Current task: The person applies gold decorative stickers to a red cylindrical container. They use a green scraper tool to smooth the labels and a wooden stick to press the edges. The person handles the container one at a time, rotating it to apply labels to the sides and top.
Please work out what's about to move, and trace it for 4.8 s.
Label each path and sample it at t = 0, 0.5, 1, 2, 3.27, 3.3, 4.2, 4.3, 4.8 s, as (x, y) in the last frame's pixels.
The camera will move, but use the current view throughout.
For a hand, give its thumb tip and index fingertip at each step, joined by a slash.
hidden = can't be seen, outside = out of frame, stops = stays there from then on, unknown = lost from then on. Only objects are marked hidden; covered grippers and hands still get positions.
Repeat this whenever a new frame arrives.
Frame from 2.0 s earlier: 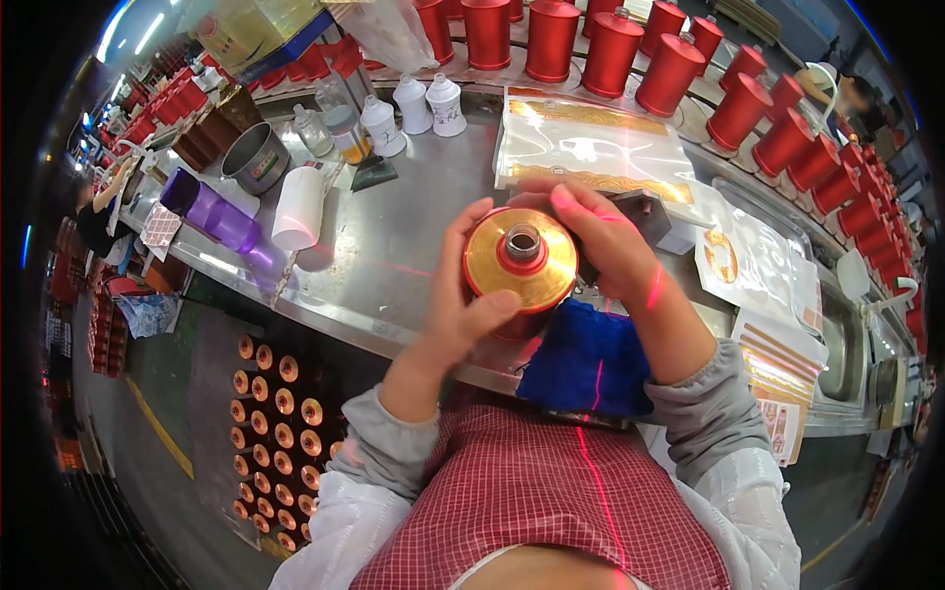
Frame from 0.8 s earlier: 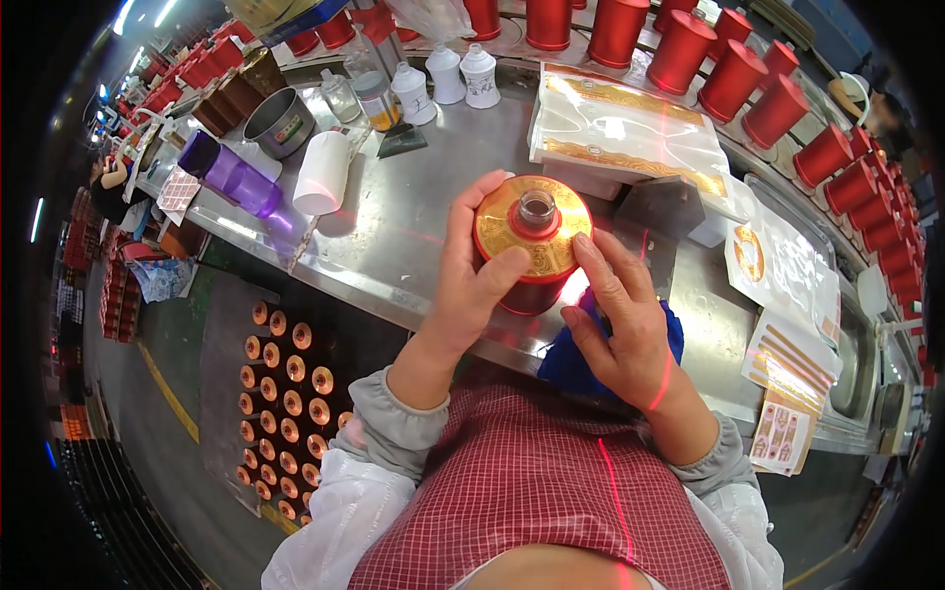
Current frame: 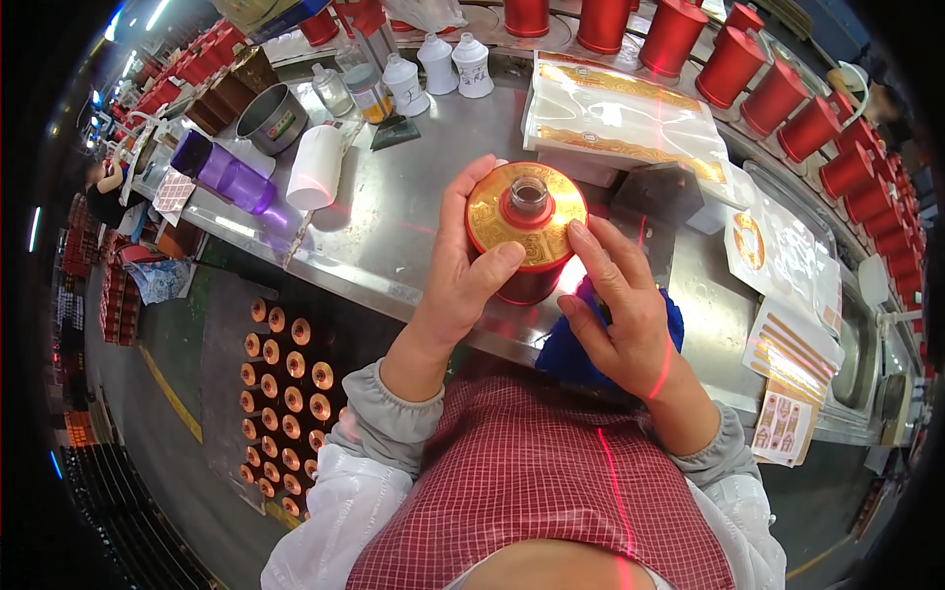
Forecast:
red bottle with gold top: (526, 232) (525, 232) (526, 234) (528, 224) (534, 240) (533, 238) (548, 261) (547, 258) (548, 265)
green scraper card: hidden hidden (602, 263) (560, 259) (574, 179) (584, 172) (558, 180) (593, 147) (560, 187)
left hand: (521, 244)/(490, 161) (525, 246)/(487, 165) (513, 269)/(494, 212) (557, 281)/(464, 156) (538, 294)/(510, 178) (543, 294)/(508, 181) (532, 295)/(541, 191) (532, 297)/(530, 192) (551, 297)/(532, 203)
right hand: (571, 302)/(571, 228) (575, 303)/(567, 233) (563, 311)/(542, 247) (590, 292)/(576, 274) (572, 164)/(582, 127) (582, 157)/(593, 124) (572, 151)/(574, 123) (572, 152)/(577, 123) (564, 158)/(569, 129)

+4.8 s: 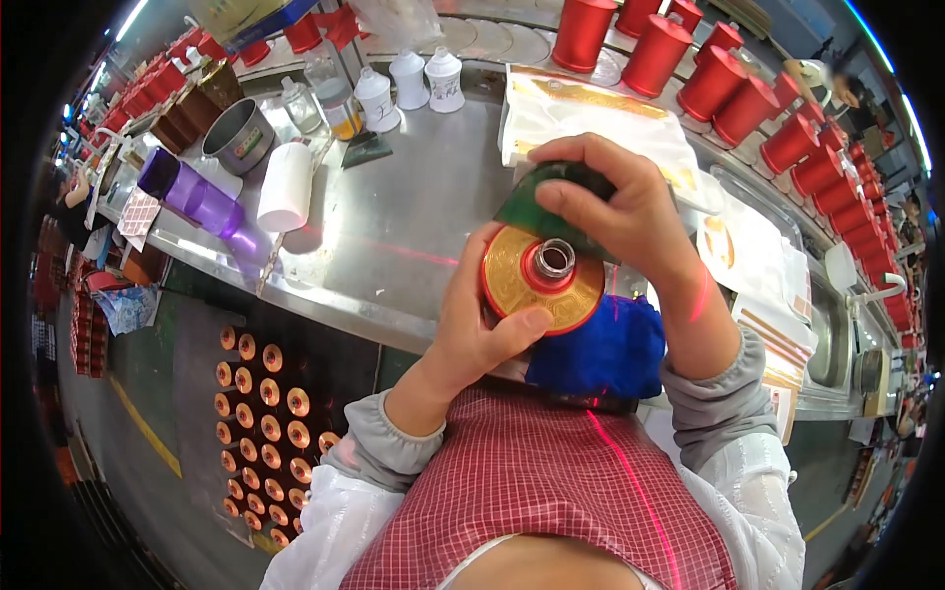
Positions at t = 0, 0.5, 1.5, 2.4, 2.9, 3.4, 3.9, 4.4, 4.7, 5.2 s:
green scraper card: (548, 202) (565, 170) (573, 177) (547, 187) (529, 186) (510, 199) (609, 182) (637, 275) (616, 238) (578, 179)
left hand: (549, 312)/(518, 219) (543, 309)/(526, 216) (536, 305)/(519, 210) (534, 296)/(534, 211) (542, 305)/(536, 218) (541, 301)/(542, 221) (533, 307)/(535, 216) (546, 332)/(541, 214) (548, 338)/(554, 321) (540, 336)/(522, 206)
right hand: (552, 174)/(554, 145) (553, 167)/(556, 135) (561, 171)/(564, 141) (540, 182)/(533, 147) (504, 185)/(489, 158) (501, 185)/(489, 158) (604, 183)/(615, 164) (636, 286)/(629, 238) (582, 326)/(600, 252) (569, 190)/(571, 167)

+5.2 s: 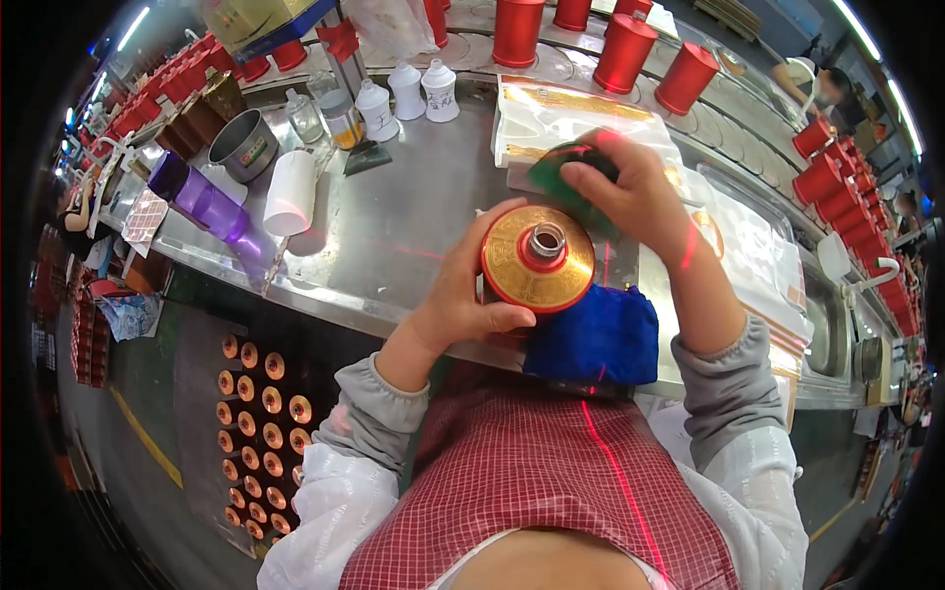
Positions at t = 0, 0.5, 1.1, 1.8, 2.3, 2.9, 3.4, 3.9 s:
red bottle with gold top: (534, 264) (529, 262) (609, 304) (588, 261) (588, 254) (585, 254) (585, 253) (592, 257)
green scraper card: (570, 178) (566, 343) (690, 313) hidden hidden hidden hidden hidden
gold Chinese character decal: hidden hidden hidden (763, 401) (763, 401) (768, 411) (762, 416) (780, 414)
left hand: (538, 324)/(519, 205) (554, 321)/(487, 213) (630, 243)/(623, 252) (597, 205)/(596, 216) (605, 203)/(599, 212) (600, 201)/(594, 209) (598, 199)/(597, 209) (601, 203)/(607, 217)
right hand: (562, 188)/(564, 168) (592, 347)/(585, 323) (700, 328)/(686, 301) (760, 433)/(771, 412) (763, 416)/(774, 400) (775, 421)/(774, 405) (772, 407)/(773, 423) (787, 409)/(790, 415)

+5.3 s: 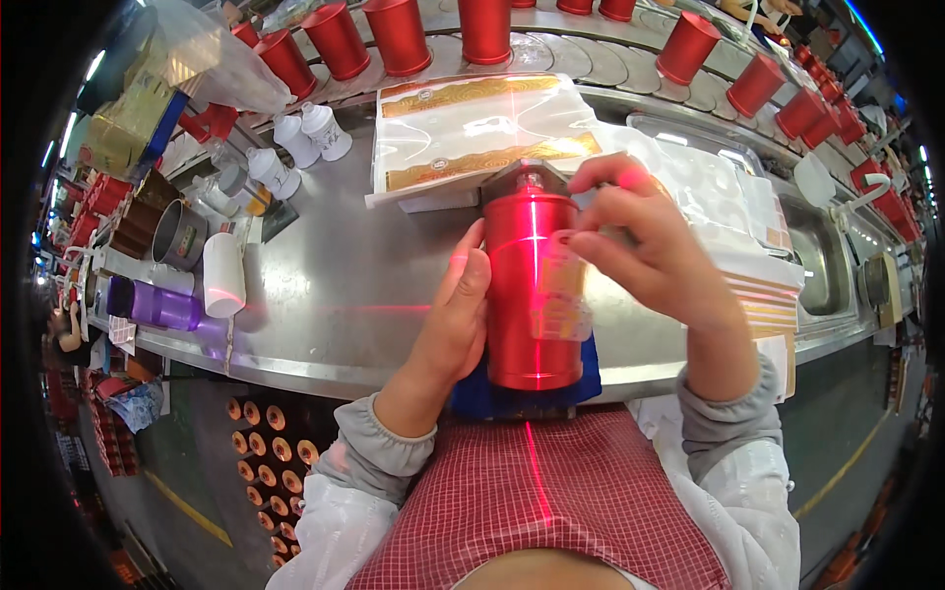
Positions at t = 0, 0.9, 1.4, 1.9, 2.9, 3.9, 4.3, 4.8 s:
red bottle with gold top: (532, 289) (530, 286) (532, 286) (529, 281) (538, 316) (529, 297) (527, 287) (529, 285)
green scraper card: hidden hidden hidden hidden (620, 260) (621, 265) (604, 228) (609, 210)
gold Chinese character decal: (561, 291) (544, 275) (541, 285) (539, 281) (542, 332) (530, 277) (530, 266) (533, 268)
left hand: (490, 253)/(501, 215) (524, 240)/(481, 204) (531, 260)/(483, 210) (507, 247)/(481, 212) (503, 282)/(487, 205) (494, 229)/(520, 215) (487, 220)/(496, 198) (514, 223)/(509, 215)
right hand: (581, 248)/(594, 238) (555, 232)/(570, 177) (548, 261)/(561, 202) (555, 254)/(559, 203) (603, 287)/(619, 205) (628, 245)/(614, 213) (601, 208)/(581, 185) (616, 209)/(588, 180)

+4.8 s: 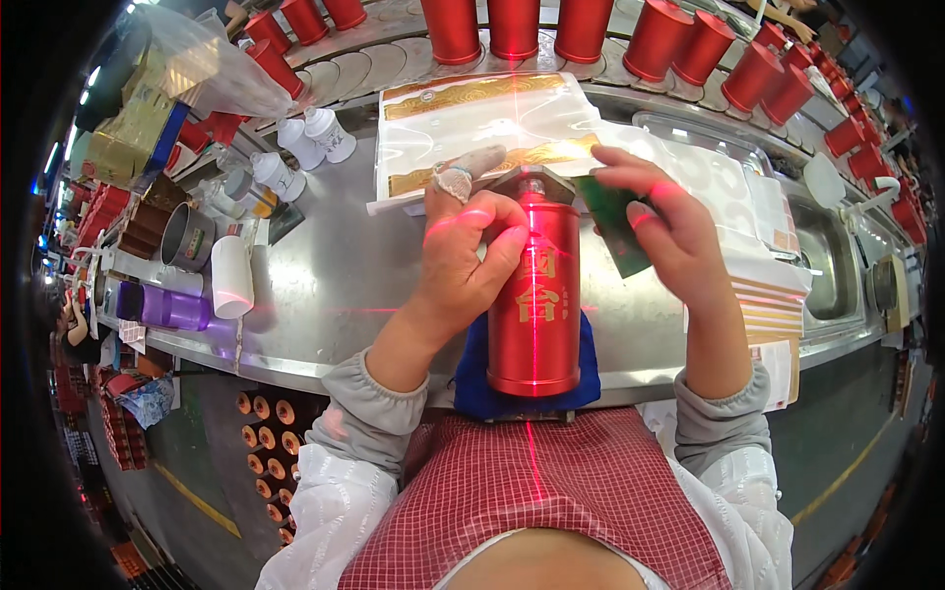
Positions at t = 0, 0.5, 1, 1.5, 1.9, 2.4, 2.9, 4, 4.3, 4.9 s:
red bottle with gold top: (533, 294) (533, 294) (533, 294) (528, 293) (518, 308) (534, 301) (536, 301) (540, 319) (536, 328) (534, 320)
green scraper card: (614, 221) (595, 251) (598, 260) hidden hidden hidden hidden (600, 271) (605, 299) (596, 293)
gold Chinese character decal: (537, 276) (537, 276) (543, 279) (669, 196) (683, 151) (649, 186) (546, 281) (550, 302) (547, 329) (545, 304)
left hand: (520, 232)/(515, 224) (523, 243)/(519, 235) (521, 248)/(517, 240) (522, 267)/(476, 196) (530, 285)/(469, 220) (492, 257)/(491, 215) (539, 274)/(490, 212) (500, 259)/(525, 234) (508, 326)/(507, 238) (494, 276)/(523, 243)
right hand: (621, 220)/(594, 191) (610, 262)/(575, 239) (600, 261)/(582, 244) (679, 165)/(689, 165) (684, 139)/(692, 136) (677, 179)/(688, 176) (552, 237)/(567, 230) (581, 275)/(586, 222) (572, 330)/(595, 236) (569, 309)/(589, 227)

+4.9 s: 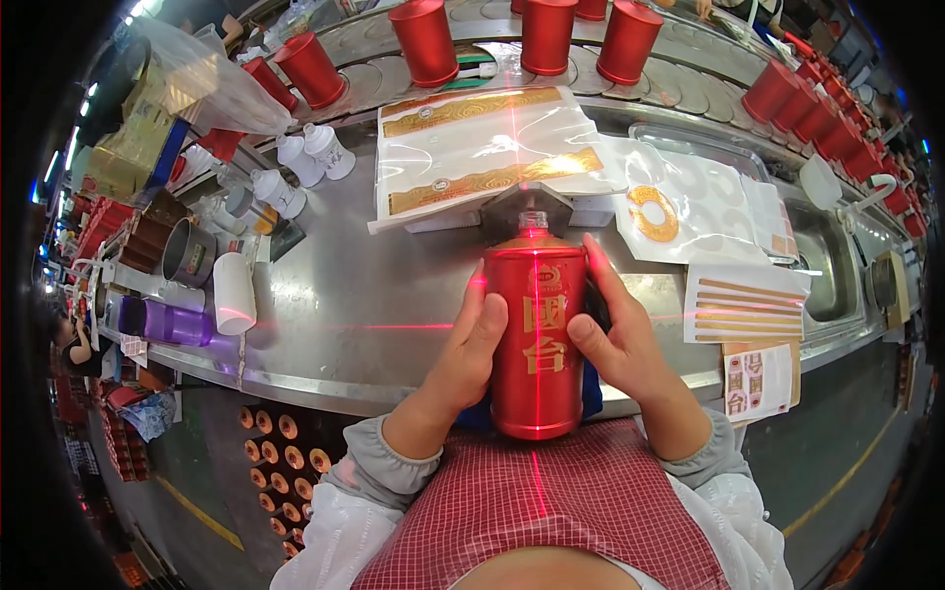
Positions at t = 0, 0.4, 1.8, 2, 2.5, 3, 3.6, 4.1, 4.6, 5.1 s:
red bottle with gold top: (534, 335) (533, 313) (537, 312) (532, 310) (527, 308) (534, 309) (549, 309) (540, 310) stops
green scraper card: (595, 307) hidden (599, 318) (622, 312) (608, 251) (593, 241) hidden hidden hidden hidden
gold Chinese character decal: (545, 320) (542, 289) (545, 294) (539, 284) (533, 283) (541, 291) (547, 291) (538, 285) (521, 279) (540, 274)
left hand: (494, 293)/(521, 259) (489, 260)/(514, 236) (542, 338)/(553, 263) (538, 405)/(556, 329) (530, 399)/(478, 305) (532, 418)/(506, 315) (560, 431)/(564, 358) (540, 423)/(527, 334) (540, 397)/(486, 309) (538, 399)/(507, 312)
right hand: (568, 324)/(586, 242) (570, 280)/(584, 222) (594, 324)/(601, 312) (614, 304)/(625, 283) (582, 283)/(587, 260) (587, 238)/(595, 218) (726, 273)/(737, 254) (724, 261)/(730, 255) (759, 243)/(763, 238) (736, 267)/(737, 254)

